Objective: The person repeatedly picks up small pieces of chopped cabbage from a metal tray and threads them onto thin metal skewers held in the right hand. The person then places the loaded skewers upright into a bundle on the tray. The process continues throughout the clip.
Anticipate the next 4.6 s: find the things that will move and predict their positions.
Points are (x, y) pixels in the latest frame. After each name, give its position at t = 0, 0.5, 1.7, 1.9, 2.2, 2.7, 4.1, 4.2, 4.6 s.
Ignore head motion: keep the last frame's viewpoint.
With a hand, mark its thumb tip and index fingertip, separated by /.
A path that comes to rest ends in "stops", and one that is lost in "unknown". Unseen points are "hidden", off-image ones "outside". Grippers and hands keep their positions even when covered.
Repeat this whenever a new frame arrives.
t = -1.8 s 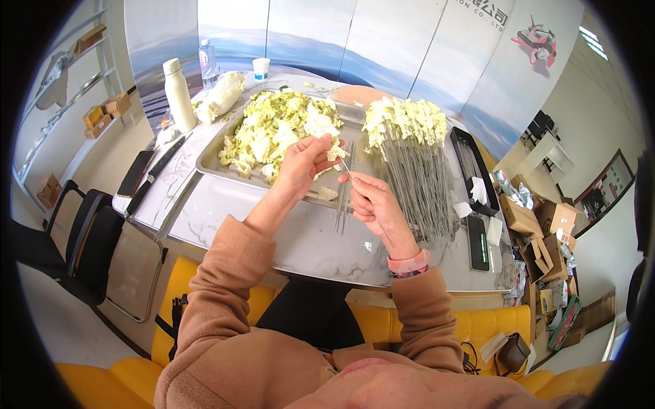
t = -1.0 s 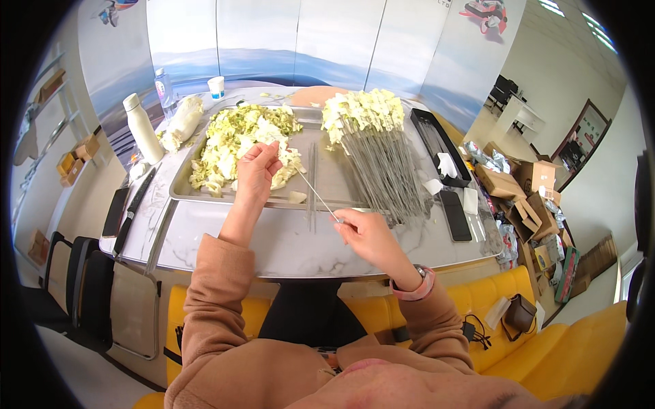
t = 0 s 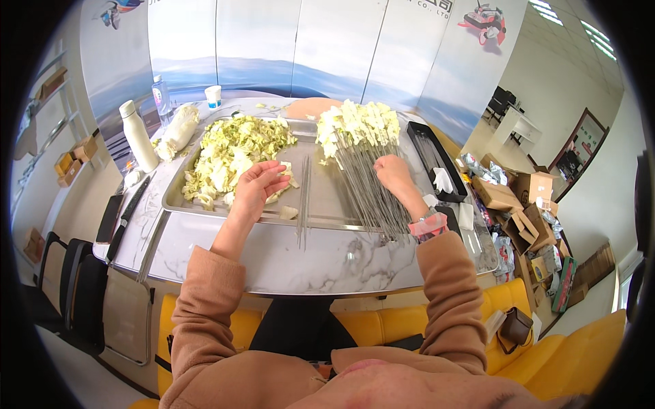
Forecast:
thin metal skewer: hidden hidden (305, 201) (303, 201) (299, 198) (299, 192) (306, 190) (307, 189) (285, 191)
pale cabbage leaf piece: hidden hidden hidden hidden hidden hidden (214, 160) (216, 162) (232, 154)
left hand: (274, 170)/(278, 165) (275, 173)/(279, 169) (304, 187)/(301, 188) (304, 188)/(300, 187) (296, 182)/(293, 181) (295, 165)/(296, 164) (211, 160)/(207, 161) (211, 157)/(207, 157) (232, 157)/(223, 151)
right hand: (378, 168)/(377, 170) (378, 176)/(381, 169) (304, 195)/(317, 200) (303, 197)/(316, 203) (305, 195)/(315, 201) (310, 178)/(308, 179) (309, 186)/(307, 188) (308, 186)/(306, 189) (297, 200)/(286, 192)

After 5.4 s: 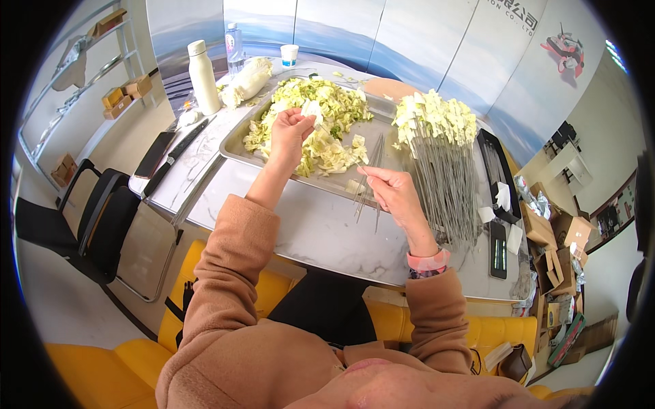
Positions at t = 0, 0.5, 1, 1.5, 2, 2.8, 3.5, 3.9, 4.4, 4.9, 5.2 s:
pale cabbage leaf piece: (311, 112) (314, 113) (315, 112) (320, 115) (317, 113) (316, 110) (321, 115) (326, 119) (318, 114) (321, 115) (324, 117)
left hand: (310, 116)/(301, 110) (313, 120)/(304, 109) (318, 124)/(306, 107) (315, 124)/(309, 109) (314, 121)/(306, 107) (313, 118)/(306, 105) (317, 123)/(311, 110) (322, 126)/(318, 113) (306, 115)/(305, 111) (311, 118)/(311, 114) (315, 121)/(317, 119)

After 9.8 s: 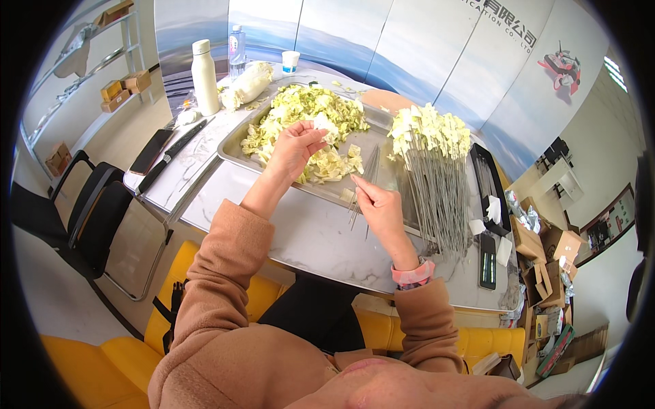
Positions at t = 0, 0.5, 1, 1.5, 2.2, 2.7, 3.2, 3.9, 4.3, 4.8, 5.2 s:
thin metal skewer: (352, 173) (355, 172) (355, 171) (352, 172) (356, 173) (369, 169) (379, 171) (366, 172) (361, 176) stops
pale cabbage leaf piece: (324, 127) (332, 129) (334, 131) (331, 135) (341, 140) (357, 133) (372, 134) (353, 137) (344, 147) stops
pale cabbage leaf piece: hidden hidden hidden hidden hidden hidden (304, 124) (307, 115) (319, 116) (325, 116) (328, 122)
left hand: (320, 129)/(316, 127) (329, 137)/(322, 126) (336, 142)/(331, 136) (313, 124)/(316, 123) (342, 145)/(340, 142) (295, 117)/(295, 115) (300, 124)/(301, 123) (301, 109)/(298, 108) (314, 118)/(307, 109) (320, 121)/(314, 110) (324, 126)/(322, 114)
right hand: (359, 190)/(355, 176) (361, 188)/(358, 175) (361, 188)/(358, 173) (358, 188)/(355, 176) (361, 187)/(359, 175) (372, 181)/(366, 173) (381, 176)/(374, 174) (370, 181)/(363, 179) (364, 186)/(357, 183) stops

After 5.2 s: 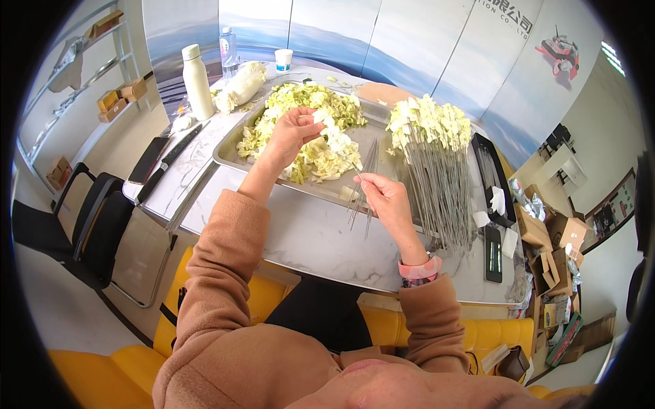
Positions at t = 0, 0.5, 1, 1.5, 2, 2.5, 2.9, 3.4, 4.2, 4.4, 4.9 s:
pale cabbage leaf piece: (341, 143) (341, 144) (342, 144) (342, 143) (339, 145) (338, 144) (338, 143) (340, 143) (349, 143) (349, 143) (354, 148)
pale cabbage leaf piece: (323, 120) (324, 122) (325, 123) (326, 125) (325, 126) (323, 127) (323, 126) (327, 125) (336, 123) (336, 123) (343, 126)
left hand: (319, 124)/(316, 112) (316, 122)/(317, 119) (318, 118)/(319, 118) (316, 114)/(319, 119) (314, 114)/(318, 117) (312, 114)/(316, 114) (309, 116)/(315, 114) (318, 118)/(320, 122) (346, 141)/(344, 142) (346, 143)/(344, 144) (343, 134)/(344, 132)

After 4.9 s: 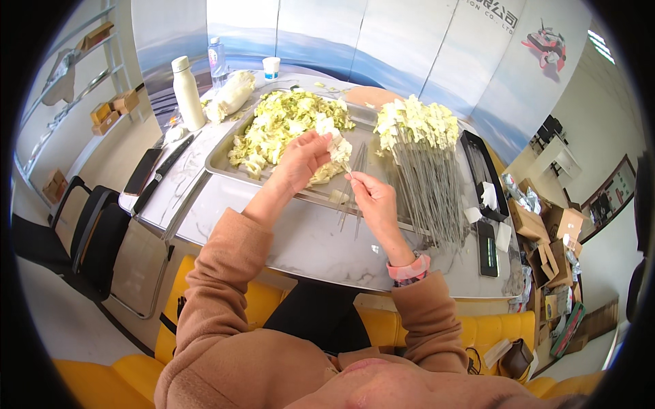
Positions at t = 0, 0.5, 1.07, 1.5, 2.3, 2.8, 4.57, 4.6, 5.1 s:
thin metal skewer: (348, 172) (341, 178) (414, 165) (427, 141) (427, 148) hidden hidden hidden hidden
thin metal skewer: hidden hidden hidden hidden hidden (350, 182) (354, 178) (353, 179) (373, 171)
pale cabbage leaf piece: (340, 151) (324, 145) hidden hidden hidden hidden hidden hidden hidden
pale cabbage leaf piece: (327, 130) (308, 125) hidden hidden hidden hidden hidden hidden hidden
left hand: (328, 138)/(329, 136) (304, 127)/(302, 124) (313, 134)/(317, 129) (311, 139)/(315, 134) (327, 156)/(328, 158) (338, 167)/(337, 169) (352, 172)/(351, 166) stops
right hand: (354, 182)/(348, 175) (361, 214)/(359, 205) (429, 200)/(427, 199) (442, 163)/(440, 166) (440, 179)/(445, 175) (368, 177)/(370, 181) (363, 162)/(359, 163) (363, 161)/(359, 162) (374, 163)/(367, 161)

